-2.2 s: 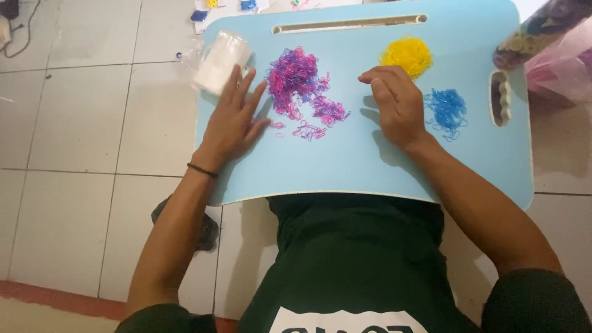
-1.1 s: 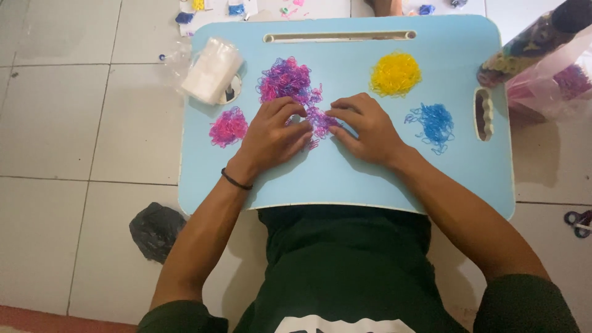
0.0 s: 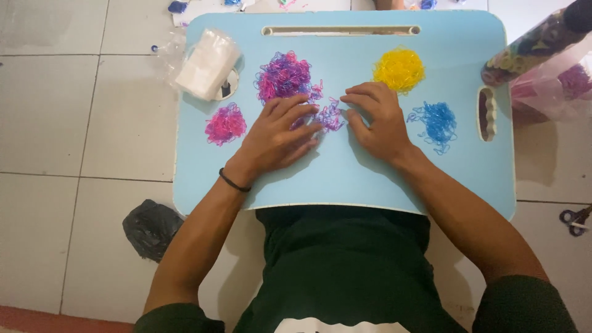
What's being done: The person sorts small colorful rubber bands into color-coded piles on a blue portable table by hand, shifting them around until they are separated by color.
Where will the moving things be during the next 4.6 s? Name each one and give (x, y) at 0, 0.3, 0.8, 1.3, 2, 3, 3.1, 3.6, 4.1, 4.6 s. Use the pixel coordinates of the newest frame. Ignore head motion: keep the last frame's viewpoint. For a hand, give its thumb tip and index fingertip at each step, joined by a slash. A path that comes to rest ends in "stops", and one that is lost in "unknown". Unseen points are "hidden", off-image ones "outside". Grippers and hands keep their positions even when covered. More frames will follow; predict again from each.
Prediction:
small bunch of pink rubber bands: (312, 142) (312, 142) (312, 142) (312, 142) (299, 142) (278, 141) (278, 139) (273, 131) (263, 129) (255, 126)
left hand: (316, 138)/(322, 128) (314, 137)/(312, 131) (310, 130)/(308, 129) (304, 141)/(320, 138) (276, 139)/(301, 132) (279, 126)/(281, 120) (310, 151)/(315, 138) (276, 158)/(282, 152) (291, 156)/(307, 143) (275, 187)/(284, 172)

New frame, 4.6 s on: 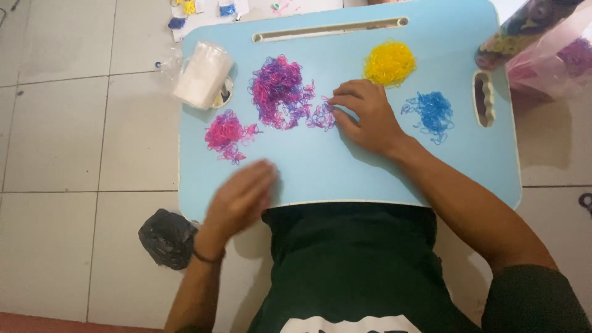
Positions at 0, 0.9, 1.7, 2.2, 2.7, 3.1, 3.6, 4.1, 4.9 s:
a few light blue rubber bands: hidden hidden hidden hidden hidden hidden hidden (297, 143) (309, 153)
left hand: (272, 190)/(279, 176) (271, 154)/(271, 135) (287, 109)/(289, 105) (292, 128)/(304, 128) (295, 131)/(308, 128) (295, 118)/(306, 116) (290, 114)/(301, 118) (295, 127)/(300, 139) (294, 123)/(309, 130)

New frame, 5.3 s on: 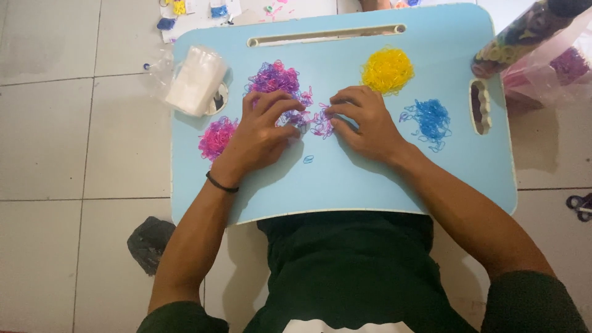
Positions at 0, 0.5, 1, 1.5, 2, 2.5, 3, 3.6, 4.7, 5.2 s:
left hand: (294, 126)/(303, 134) (292, 126)/(299, 132) (292, 131)/(308, 134) (290, 114)/(287, 112) (285, 104)/(282, 103) (292, 108)/(291, 111) (290, 107)/(290, 106) (293, 110)/(287, 110) (316, 147)/(321, 148) (321, 145)/(322, 146)

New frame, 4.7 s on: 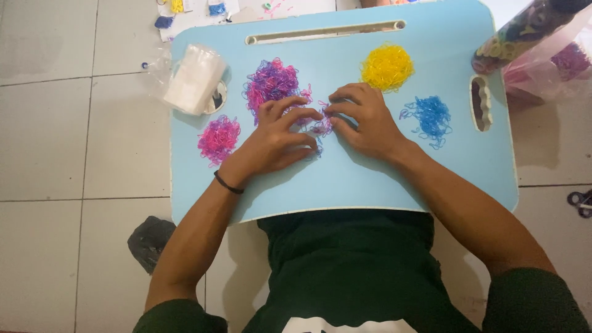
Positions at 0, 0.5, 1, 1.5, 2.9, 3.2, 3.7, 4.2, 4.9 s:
left hand: (315, 146)/(320, 147) (320, 144)/(321, 144) (319, 147)/(321, 146) (314, 147)/(318, 147) (298, 134)/(299, 130) (297, 132)/(303, 125) (290, 131)/(291, 126) (296, 134)/(298, 126) (308, 153)/(308, 148)

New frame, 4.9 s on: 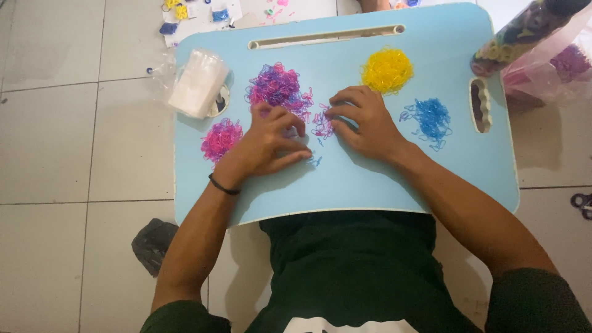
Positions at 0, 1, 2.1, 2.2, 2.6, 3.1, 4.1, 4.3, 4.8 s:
small clump of purple and pink rubber bands: (322, 125) (322, 125) (325, 126) (326, 127) (326, 125) (327, 124) (286, 138) stops
left hand: (309, 154)/(309, 150) (308, 135)/(312, 130) (316, 161)/(320, 155) (317, 156)/(324, 147) (312, 144)/(320, 135) (316, 142)/(327, 120) (288, 127)/(286, 119) (295, 128)/(298, 118) (303, 133)/(302, 127)
right hand: (331, 122)/(326, 115) (330, 122)/(325, 117) (331, 122)/(325, 114) (331, 122)/(325, 114) (332, 123)/(325, 115) (336, 118)/(327, 105) (334, 119)/(325, 107) (318, 140)/(304, 125) (316, 136)/(309, 110)

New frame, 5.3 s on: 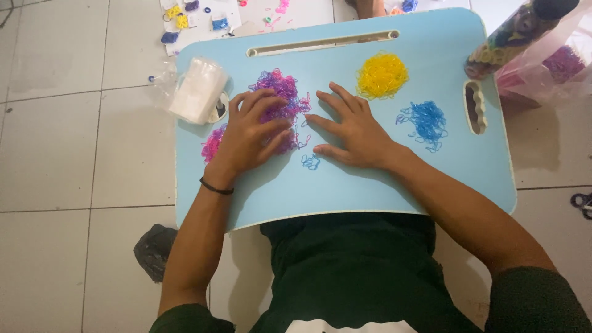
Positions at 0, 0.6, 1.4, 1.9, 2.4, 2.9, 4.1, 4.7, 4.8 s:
left hand: (290, 131)/(291, 126) (295, 137)/(300, 134) (294, 139)/(295, 133) (299, 132)/(297, 121) (302, 134)/(306, 123) (296, 129)/(303, 120) (303, 136)/(307, 130) (300, 131)/(304, 120) (301, 132)/(298, 128)
right hand: (314, 149)/(303, 120) (314, 155)/(300, 135) (321, 142)/(308, 135) (316, 135)/(309, 115) (315, 139)/(310, 114) (316, 143)/(309, 131) (322, 131)/(317, 118) stops

